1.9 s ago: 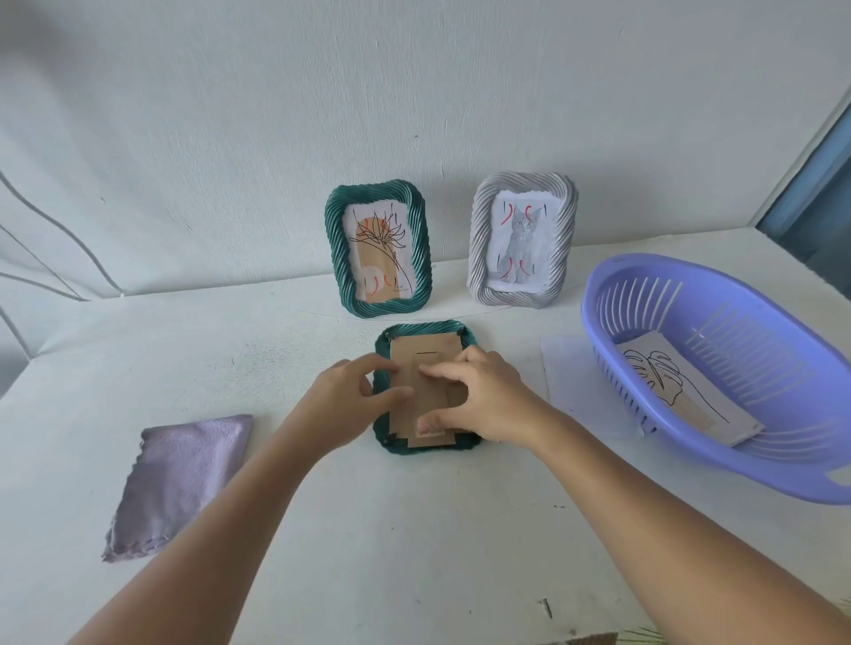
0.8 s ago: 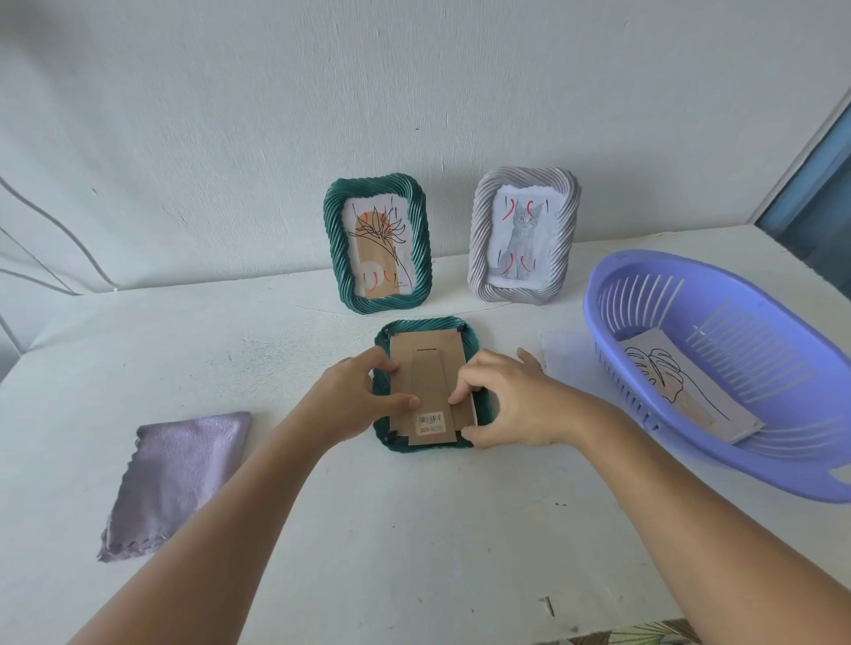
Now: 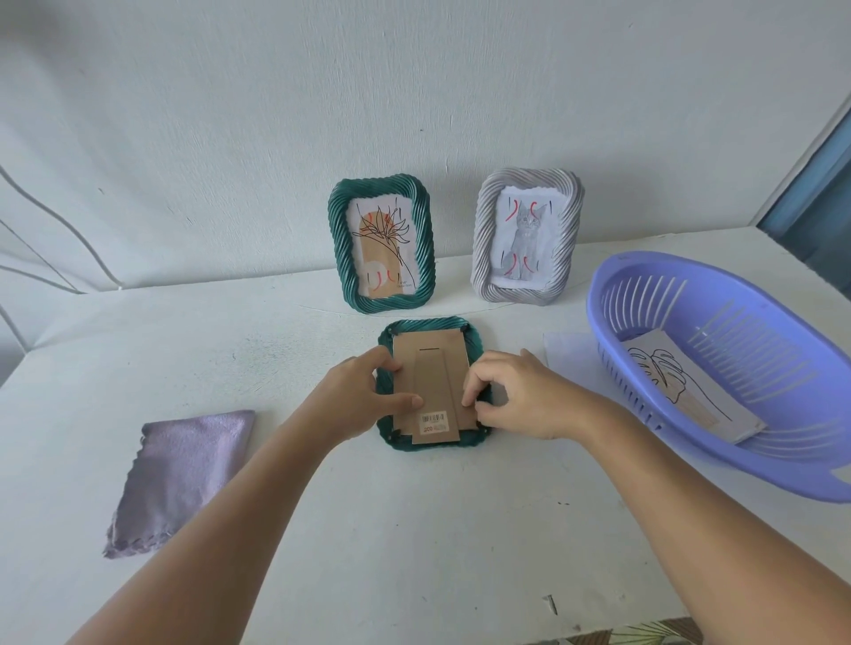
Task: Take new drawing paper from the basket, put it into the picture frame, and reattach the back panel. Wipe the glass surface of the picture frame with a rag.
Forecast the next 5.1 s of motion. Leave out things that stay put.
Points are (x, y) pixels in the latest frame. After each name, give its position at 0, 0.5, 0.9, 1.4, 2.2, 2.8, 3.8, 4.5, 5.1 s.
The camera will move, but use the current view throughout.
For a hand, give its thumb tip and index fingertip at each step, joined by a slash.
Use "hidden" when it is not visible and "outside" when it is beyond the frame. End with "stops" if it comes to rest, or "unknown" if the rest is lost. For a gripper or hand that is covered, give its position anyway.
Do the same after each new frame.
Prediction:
green picture frame: (432, 383) (435, 382) (434, 379) (422, 343) (360, 327) (375, 369) (381, 406) (372, 415) (372, 415)
lilac cloth: (181, 477) (181, 477) (181, 477) (181, 477) (181, 477) (181, 477) (181, 477) (233, 438) (356, 394)
left hand: (419, 395)/(396, 372) (416, 386)/(368, 338) (421, 386)/(384, 350) (405, 361)/(369, 292) (321, 290)/(327, 263) (338, 357)/(309, 298) (272, 392)/(277, 359) (245, 395)/(238, 392) (331, 383)/(307, 301)
right hand: (477, 406)/(469, 406) (481, 362)/(480, 335) (480, 371)/(481, 350) (466, 349)/(480, 285) (368, 346)/(394, 251) (403, 336)/(411, 272) (402, 374)/(412, 328) (360, 375)/(376, 295) (374, 366)/(394, 284)

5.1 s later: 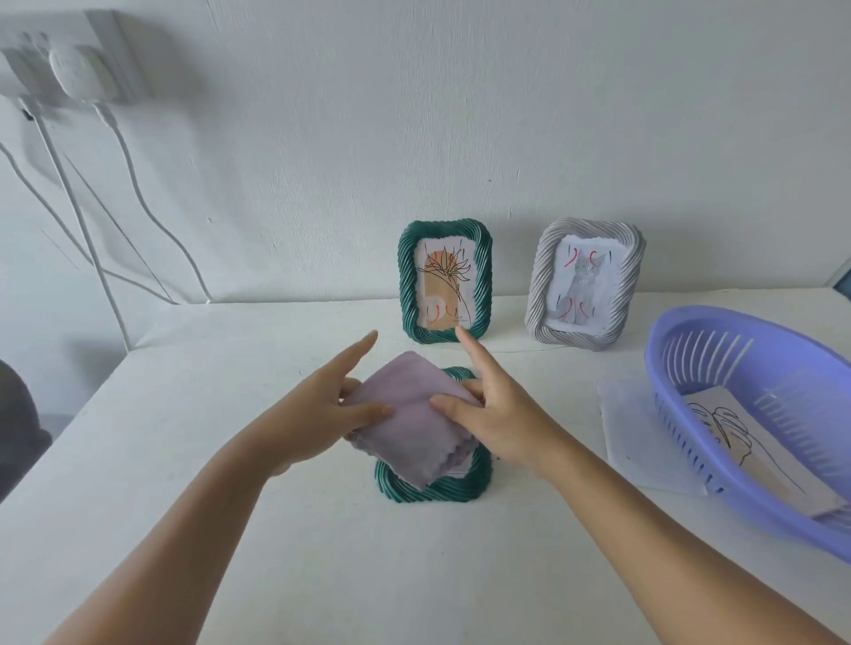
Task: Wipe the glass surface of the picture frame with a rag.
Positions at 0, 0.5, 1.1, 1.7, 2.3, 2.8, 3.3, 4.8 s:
lilac cloth: (415, 419) (449, 425) (429, 426) (427, 420) (420, 428) (424, 429) (434, 422) (448, 399)
left hand: (394, 406)/(378, 328) (425, 428)/(416, 370) (401, 483)/(394, 378) (399, 483)/(384, 377) stops
right hand: (434, 394)/(458, 319) (474, 407)/(479, 342) (429, 424)/(427, 397) (428, 422)/(428, 404) (420, 423)/(412, 409) (422, 424)/(415, 414) (433, 416)/(426, 403) (450, 400)/(449, 391)

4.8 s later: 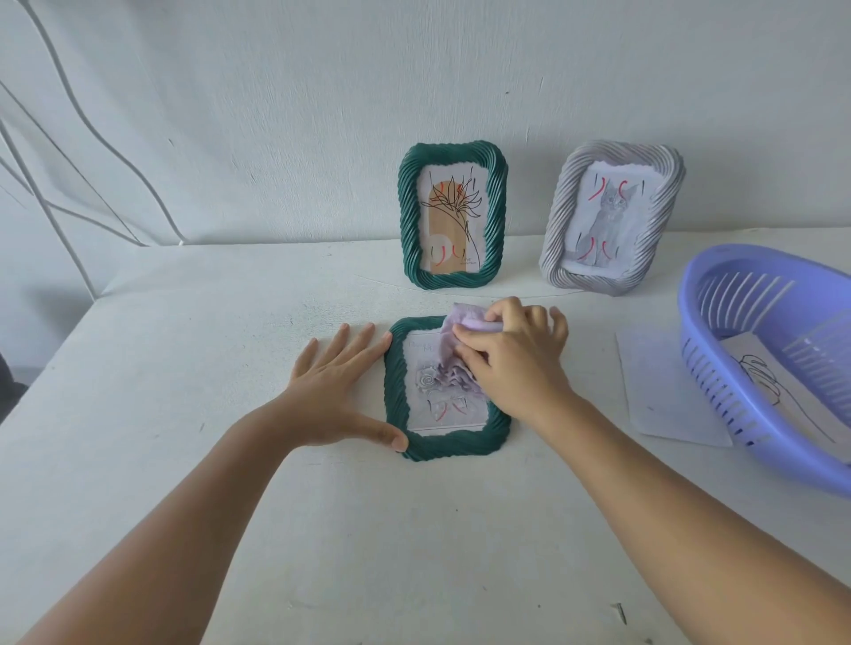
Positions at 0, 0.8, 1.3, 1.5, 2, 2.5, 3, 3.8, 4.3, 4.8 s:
lilac cloth: (461, 350) (466, 381) (465, 395) (452, 369) (443, 388) (432, 397) (448, 399) (460, 372) (461, 390) (454, 390)
left hand: (409, 442)/(389, 329) (408, 441)/(388, 329) (408, 442)/(388, 328) (408, 442)/(388, 329) (408, 442)/(389, 329) (407, 443)/(388, 329) (407, 443)/(388, 328) (407, 443)/(389, 328) (406, 382)/(383, 296) (444, 347)/(444, 318)
right hand: (459, 350)/(458, 340) (461, 376)/(456, 363) (458, 389)/(443, 378) (439, 369)/(435, 359) (425, 383)/(421, 378) (418, 395)/(413, 387) (439, 397)/(429, 388) (449, 368)/(442, 362) (479, 369)/(462, 330) (477, 371)/(473, 319)

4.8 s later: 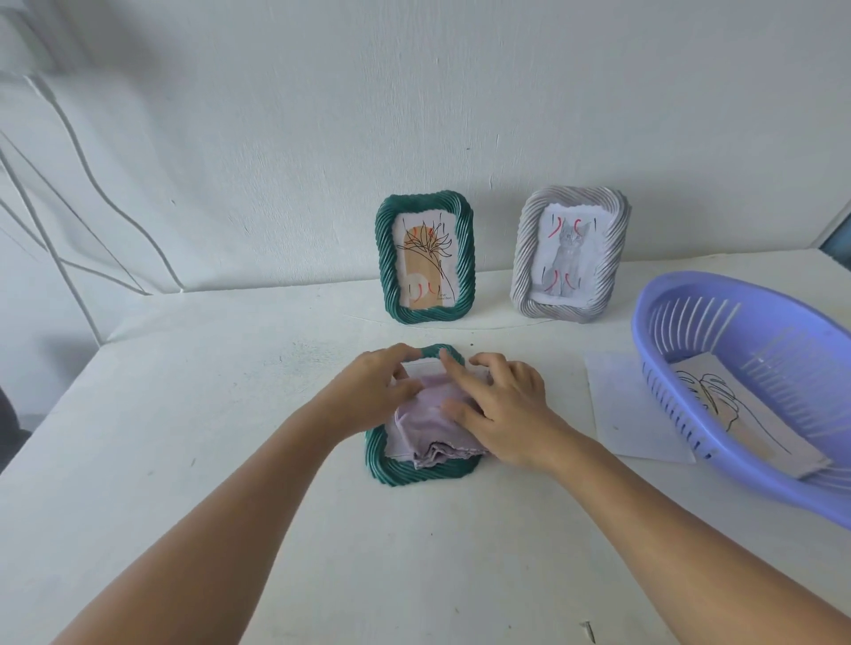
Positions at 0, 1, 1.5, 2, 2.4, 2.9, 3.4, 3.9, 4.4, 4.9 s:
green picture frame: (425, 415) (422, 413) (421, 414) (413, 392) (381, 359) (325, 314) (268, 276) (275, 272) stops
lilac cloth: (431, 418) (284, 410) (258, 413) stops
left hand: (420, 377)/(421, 351) (270, 408)/(250, 358) (381, 402)/(362, 353) (379, 386)/(344, 341) (348, 365)/(309, 297) (291, 336)/(245, 256) (242, 293)/(197, 225) (252, 296)/(199, 228) (259, 308)/(203, 238) (261, 305)/(194, 246)
right hand: (450, 399)/(446, 350) (447, 377)/(460, 331) (445, 395)/(464, 361) (445, 373)/(453, 321) (410, 358)/(429, 280) (357, 335)/(369, 242) (296, 291)/(304, 207) (303, 290)/(308, 215) (308, 302)/(312, 223) (312, 298)/(339, 225)

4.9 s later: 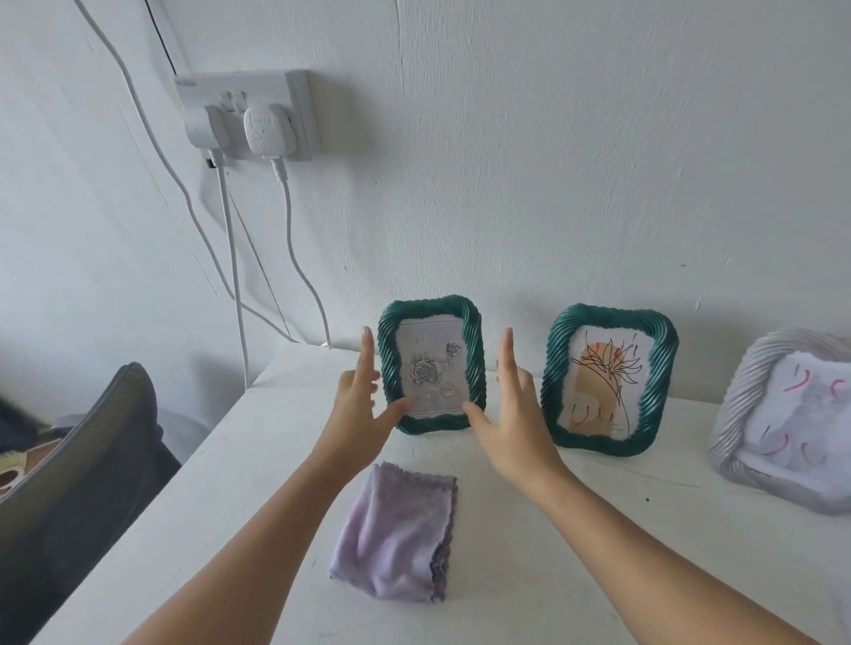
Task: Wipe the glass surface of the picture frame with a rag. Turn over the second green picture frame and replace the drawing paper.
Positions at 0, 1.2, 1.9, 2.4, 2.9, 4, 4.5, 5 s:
green picture frame: (608, 379) (614, 400) (628, 451) (654, 455) (604, 505) (587, 577) stops
left hand: (410, 396)/(364, 326) (573, 409)/(574, 322) (575, 474)/(572, 364) (659, 449)/(579, 358) (547, 440)/(546, 406) (547, 493)/(540, 478) (520, 486)/(529, 470) (522, 485)/(532, 470)
right hand: (464, 399)/(514, 329) (643, 433)/(710, 354) (672, 501)/(739, 398) (694, 516)/(808, 427) (659, 514)/(715, 426) (635, 510)/(639, 505) (628, 500)/(640, 512) (642, 501)/(639, 513)

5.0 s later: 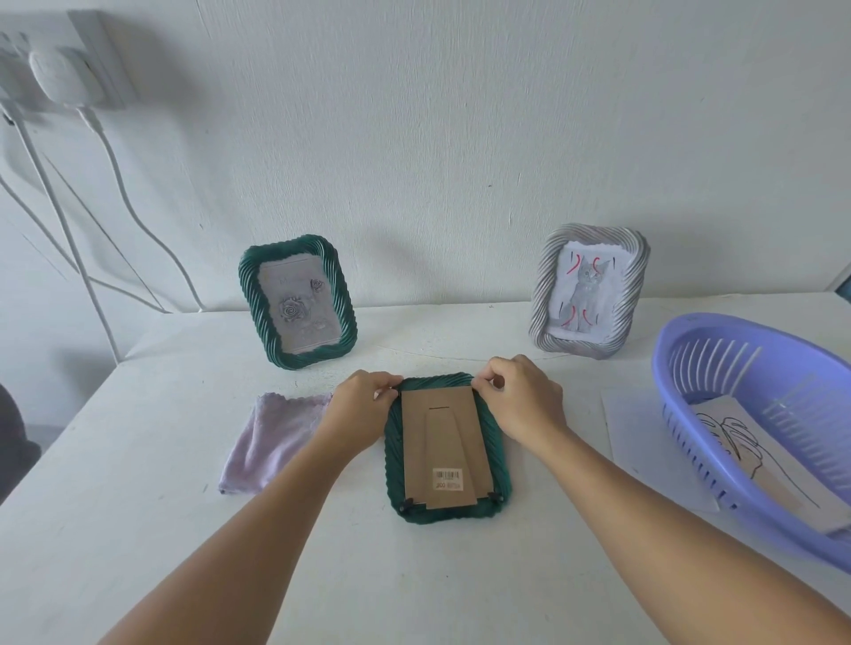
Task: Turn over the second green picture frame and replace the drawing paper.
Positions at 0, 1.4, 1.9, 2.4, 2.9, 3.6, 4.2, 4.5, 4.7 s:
green picture frame: (447, 447) (446, 426) (447, 428) (447, 429) (447, 429) (448, 427) (479, 425) stops
brown cardboard back panel: (445, 447) (445, 447) (445, 447) (445, 447) (445, 447) (452, 434) (488, 433) stops
left hand: (389, 386)/(400, 374) (410, 495)/(421, 469) (411, 495)/(418, 474) (409, 495)/(419, 485) (410, 495)/(419, 485) (392, 409)/(398, 403) (427, 409)/(430, 399) (429, 410)/(435, 387) (429, 410)/(434, 386)
right hand: (480, 377)/(480, 386) (488, 489)/(485, 462) (489, 491)/(486, 466) (488, 492)/(485, 466) (489, 492)/(484, 481) (495, 411)/(492, 383) (532, 409)/(526, 381) (478, 396)/(491, 368) (446, 416)/(479, 371)

